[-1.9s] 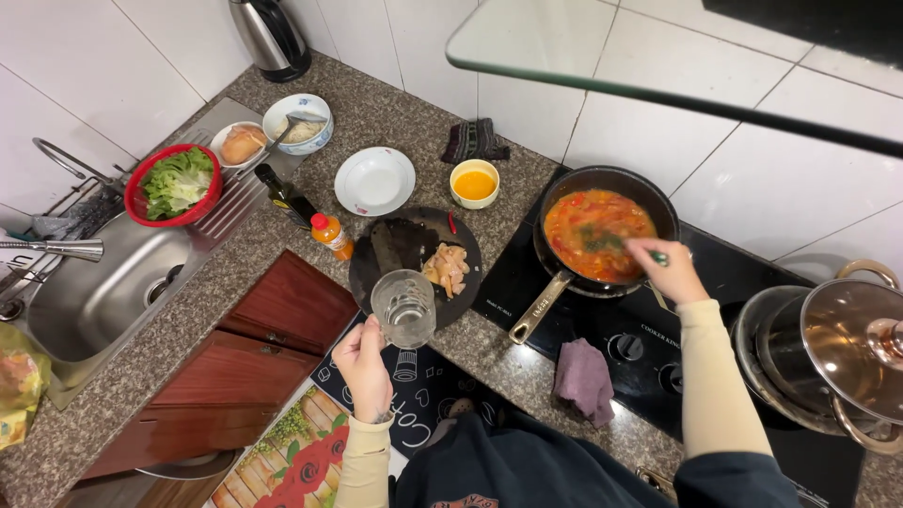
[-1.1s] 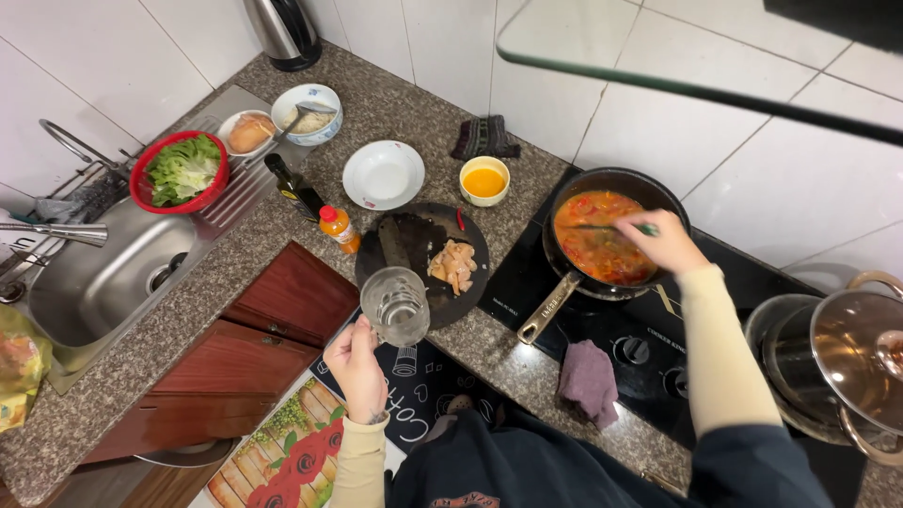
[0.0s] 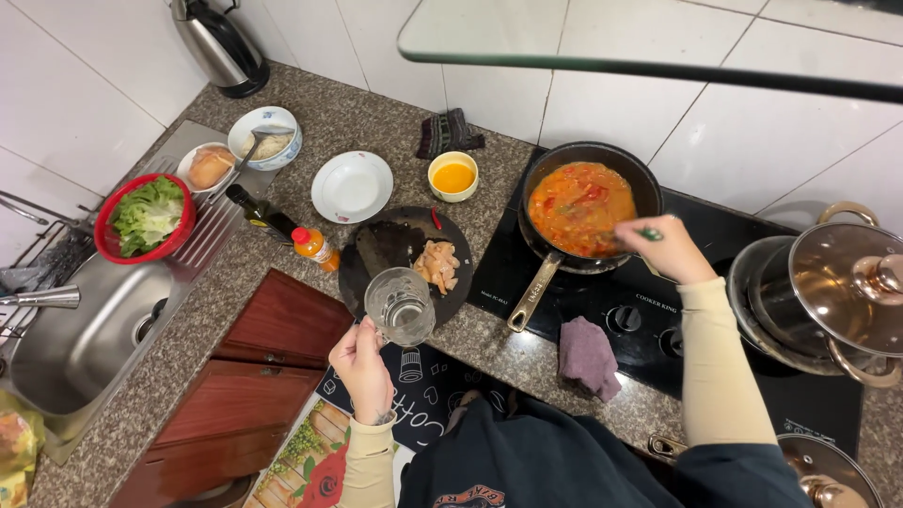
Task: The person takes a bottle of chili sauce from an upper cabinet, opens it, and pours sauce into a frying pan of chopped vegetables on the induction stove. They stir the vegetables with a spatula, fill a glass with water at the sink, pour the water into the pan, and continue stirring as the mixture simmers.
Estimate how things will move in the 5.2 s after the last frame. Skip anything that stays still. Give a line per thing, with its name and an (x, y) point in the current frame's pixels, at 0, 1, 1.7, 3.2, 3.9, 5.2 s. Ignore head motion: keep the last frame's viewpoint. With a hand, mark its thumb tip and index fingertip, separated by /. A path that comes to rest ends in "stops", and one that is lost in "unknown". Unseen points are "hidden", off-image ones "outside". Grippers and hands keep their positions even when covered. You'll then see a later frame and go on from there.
green-handled spatula: (621, 234) (638, 205) (625, 193) (588, 218) (653, 227) (643, 249)
right hand: (619, 230)/(614, 225) (651, 204)/(648, 206) (624, 189)/(621, 190) (595, 207)/(586, 211) (660, 220)/(651, 220) (652, 236)/(643, 236)

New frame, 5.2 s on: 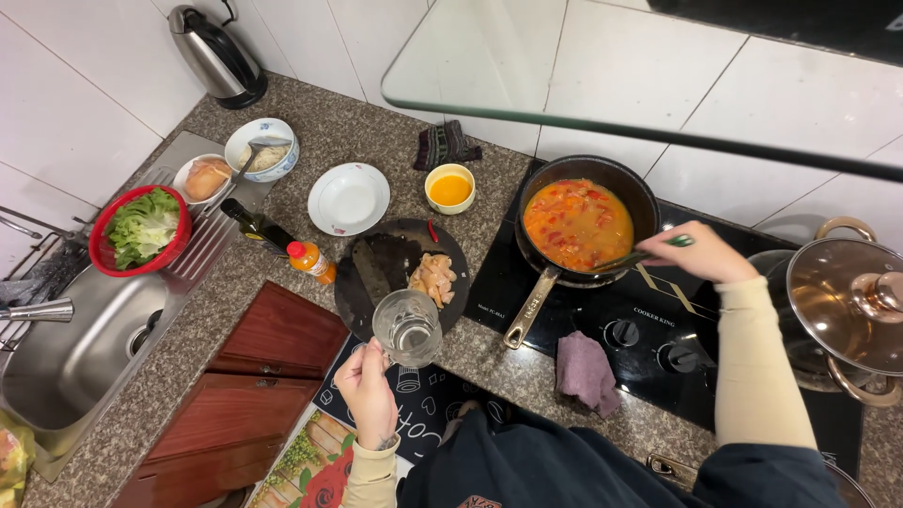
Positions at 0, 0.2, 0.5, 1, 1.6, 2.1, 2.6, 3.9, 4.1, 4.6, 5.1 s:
clear glass mug: (406, 329) (409, 330) (405, 329) (406, 330) (413, 326) (422, 312) (428, 306) (450, 290) (446, 292) stops
green-handled spatula: (639, 255) (603, 233) (626, 199) (585, 237) (650, 255) (605, 264) (593, 244) (613, 236) (589, 233) (564, 235) (606, 238)
left hand: (373, 343)/(383, 366) (375, 343)/(386, 364) (372, 344)/(385, 360) (371, 344)/(385, 360) (378, 337)/(389, 356) (387, 321)/(393, 342) (391, 313)/(388, 341) (411, 297)/(410, 322) (409, 298)/(407, 326) stops
right hand: (648, 243)/(639, 242) (612, 234)/(603, 229) (629, 199)/(627, 193) (595, 233)/(589, 227) (658, 248)/(654, 246) (612, 261)/(608, 258) (603, 241)/(603, 237) (619, 236)/(617, 233) (591, 237)/(590, 232) (567, 240)/(566, 231) (608, 243)/(607, 234)

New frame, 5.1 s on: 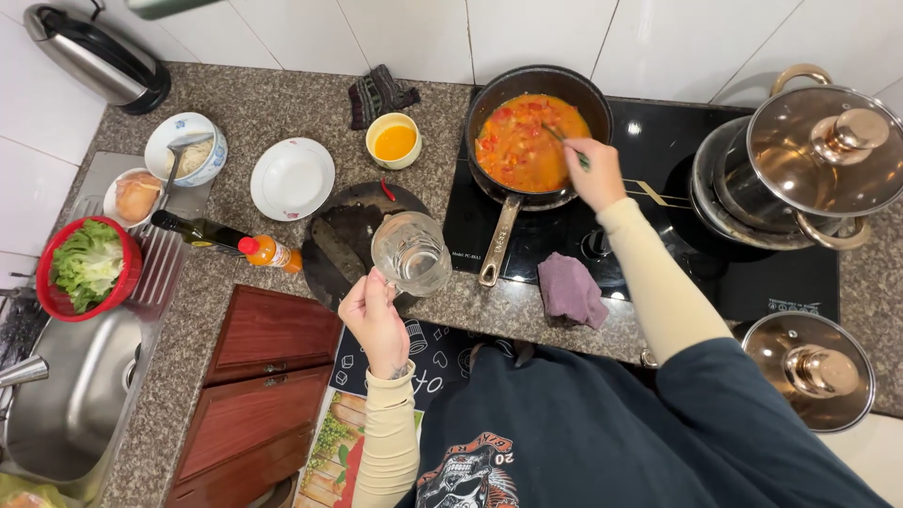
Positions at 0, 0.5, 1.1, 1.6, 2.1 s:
clear glass mug: (411, 254) (400, 281) (326, 371) outside outside
green-handled spatula: (564, 141) (619, 194) (567, 212) (224, 337) (276, 234)
left hand: (375, 272)/(383, 299) (367, 305)/(381, 331) (297, 408)/(317, 429) outside outside
right hand: (567, 146)/(565, 137) (622, 199)/(619, 187) (569, 223)/(567, 212) (245, 337)/(239, 334) (285, 256)/(275, 244)

